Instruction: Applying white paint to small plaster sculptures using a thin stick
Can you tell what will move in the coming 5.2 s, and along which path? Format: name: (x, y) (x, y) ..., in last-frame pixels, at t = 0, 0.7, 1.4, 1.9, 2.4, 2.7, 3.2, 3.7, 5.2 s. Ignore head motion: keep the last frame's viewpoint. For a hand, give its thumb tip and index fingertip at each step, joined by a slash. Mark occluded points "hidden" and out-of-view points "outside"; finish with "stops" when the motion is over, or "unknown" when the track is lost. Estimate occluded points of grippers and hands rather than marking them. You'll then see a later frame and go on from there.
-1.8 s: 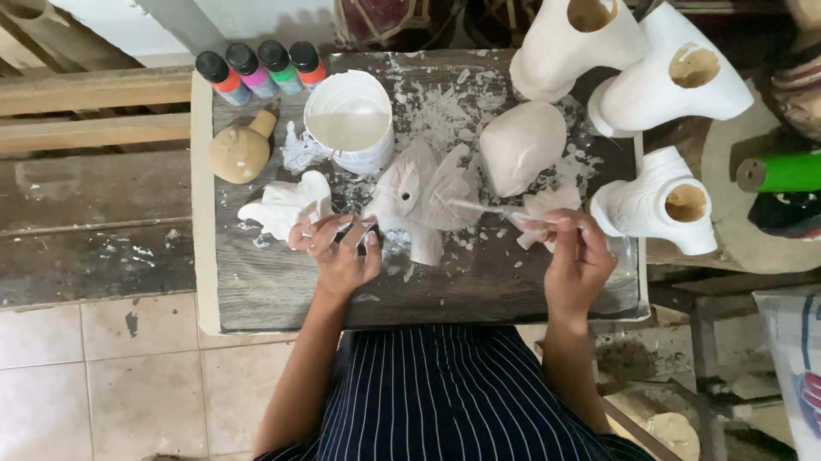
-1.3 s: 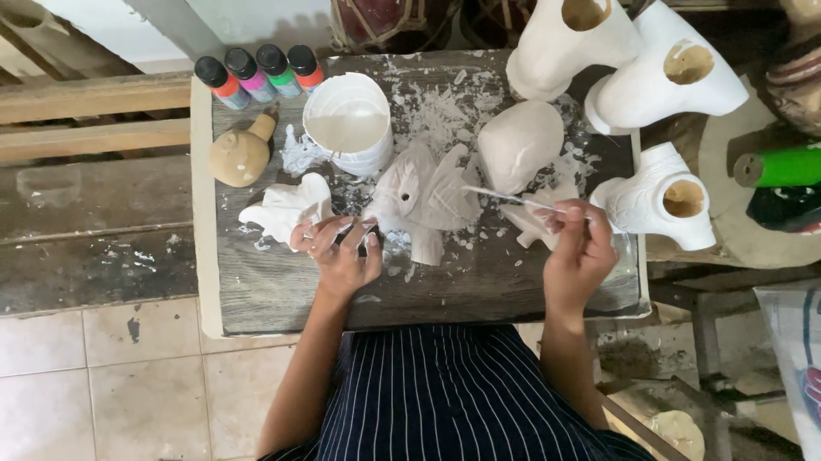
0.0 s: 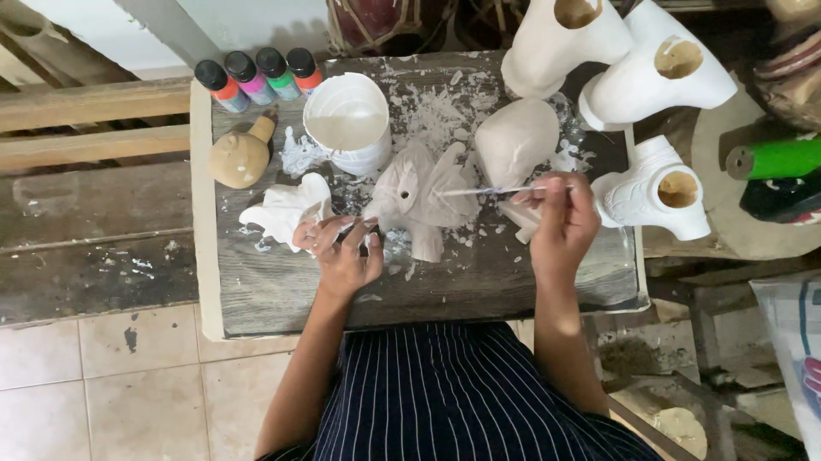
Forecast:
thin paint-covered stick: (495, 191) (486, 181) (512, 132) (357, 116) (482, 163) (489, 232) (488, 243) (495, 238) (485, 235)
right hand: (558, 182)/(540, 186) (542, 161)/(527, 170) (569, 135)/(547, 137) (353, 110)/(354, 116) (566, 131)/(547, 146) (551, 216)/(528, 232) (541, 224)/(521, 239) (551, 226)/(530, 240) (544, 234)/(527, 238)

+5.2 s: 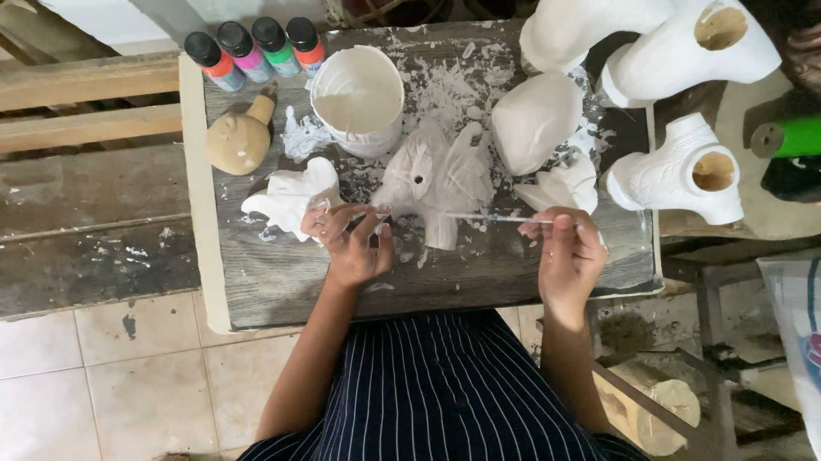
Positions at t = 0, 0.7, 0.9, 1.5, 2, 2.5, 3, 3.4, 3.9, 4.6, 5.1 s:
thin paint-covered stick: (503, 219) (497, 230) (486, 236) (483, 232) (502, 235) (513, 232) (515, 226) (518, 239) (517, 221) (510, 239) (526, 239)
right hand: (566, 218)/(548, 222) (547, 221)/(530, 231) (534, 224)/(518, 234) (529, 221)/(507, 230) (561, 213)/(537, 227) (576, 215)/(554, 225) (579, 216)/(561, 226) (579, 217)/(561, 228) (576, 222)/(556, 228) (567, 257)/(543, 258) (582, 255)/(558, 258)

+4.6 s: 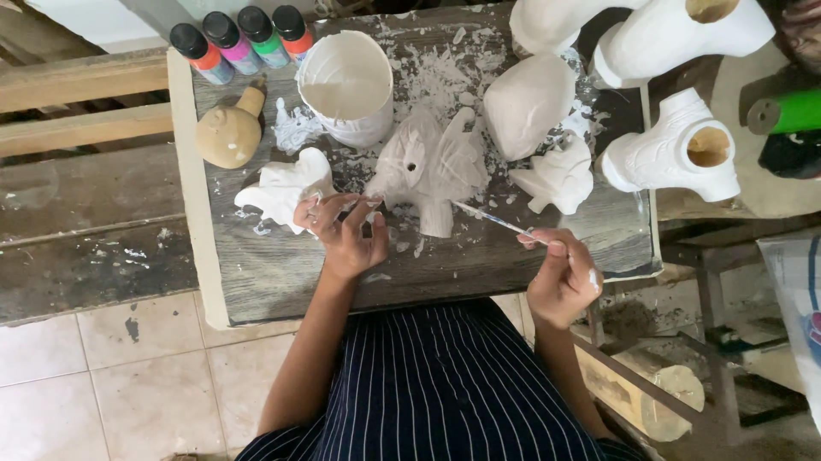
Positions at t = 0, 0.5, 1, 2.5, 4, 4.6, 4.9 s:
thin paint-covered stick: (503, 224) (519, 223) (490, 226) (495, 211) (469, 194) (490, 215) (482, 210)
right hand: (561, 239)/(537, 242) (576, 237)/(552, 242) (543, 219)/(522, 224) (553, 192)/(526, 205) (515, 184)/(494, 194) (538, 195)/(517, 213) (539, 205)/(521, 219)

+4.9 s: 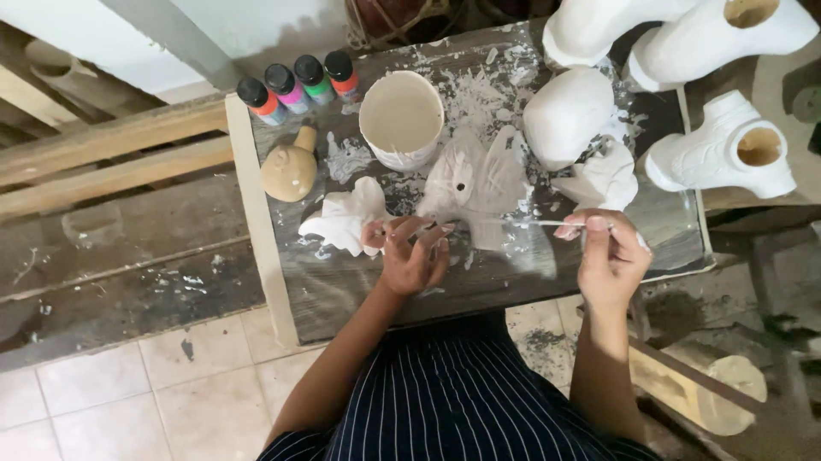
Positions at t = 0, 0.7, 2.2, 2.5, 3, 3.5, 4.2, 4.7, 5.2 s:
thin paint-covered stick: (539, 223) (542, 212) (530, 80) (440, 69) (476, 80) (509, 136) (503, 145) (501, 127) (509, 116)
left hand: (441, 241)/(444, 231) (434, 231)/(431, 220) (430, 220)/(423, 205) (427, 218)/(418, 202) (425, 214)/(434, 212) (425, 218)/(420, 205) (419, 217)/(418, 208) stops
right hand: (597, 215)/(578, 229) (608, 206)/(586, 213) (615, 58)/(581, 70) (452, 56)/(443, 59) (535, 46)/(508, 65) (553, 113)/(530, 131) (545, 121)/(524, 142) (554, 101)/(531, 123) (565, 85)/(539, 107)

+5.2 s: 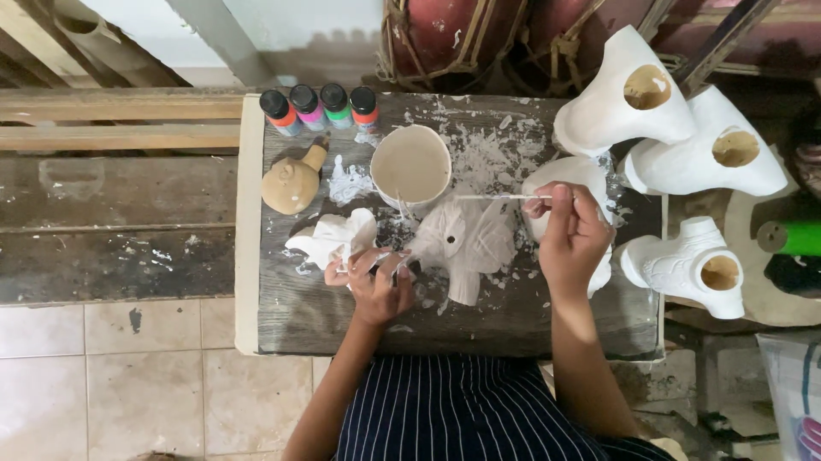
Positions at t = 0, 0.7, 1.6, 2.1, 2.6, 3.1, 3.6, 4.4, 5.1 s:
thin paint-covered stick: (507, 197) (492, 230) (480, 219) (485, 231) (489, 233) (479, 236) (481, 226) (487, 220) (503, 210)
right hand: (561, 186)/(535, 197) (524, 216)/(507, 231) (514, 201)/(498, 217) (519, 205)/(504, 224) (519, 216)/(500, 232) (524, 218)/(505, 232) (524, 214)/(501, 228) (532, 209)/(510, 216) (555, 209)/(532, 211)

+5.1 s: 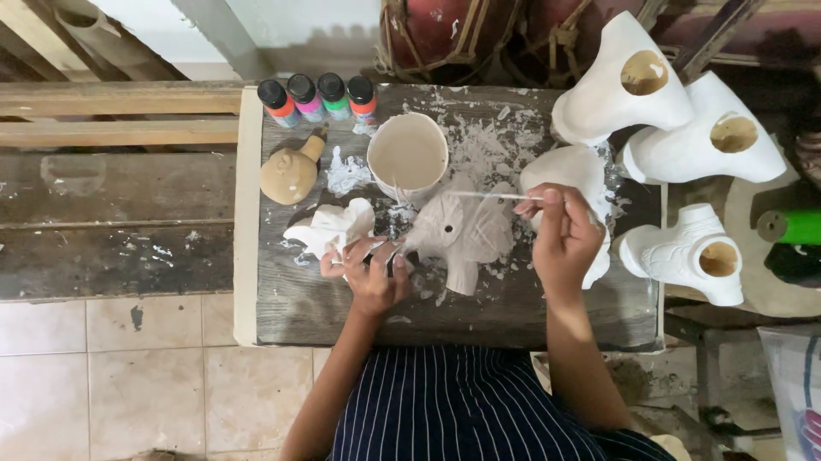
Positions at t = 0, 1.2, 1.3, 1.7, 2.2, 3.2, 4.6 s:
thin paint-covered stick: (500, 196) (529, 176) (507, 167) (420, 147) (457, 148) (517, 192) (549, 227)
right hand: (552, 193)/(529, 196) (601, 187)/(569, 186) (568, 173)/(540, 169) (421, 142)/(419, 139) (493, 134)/(476, 139) (565, 184)/(542, 195) (606, 231)/(578, 237)

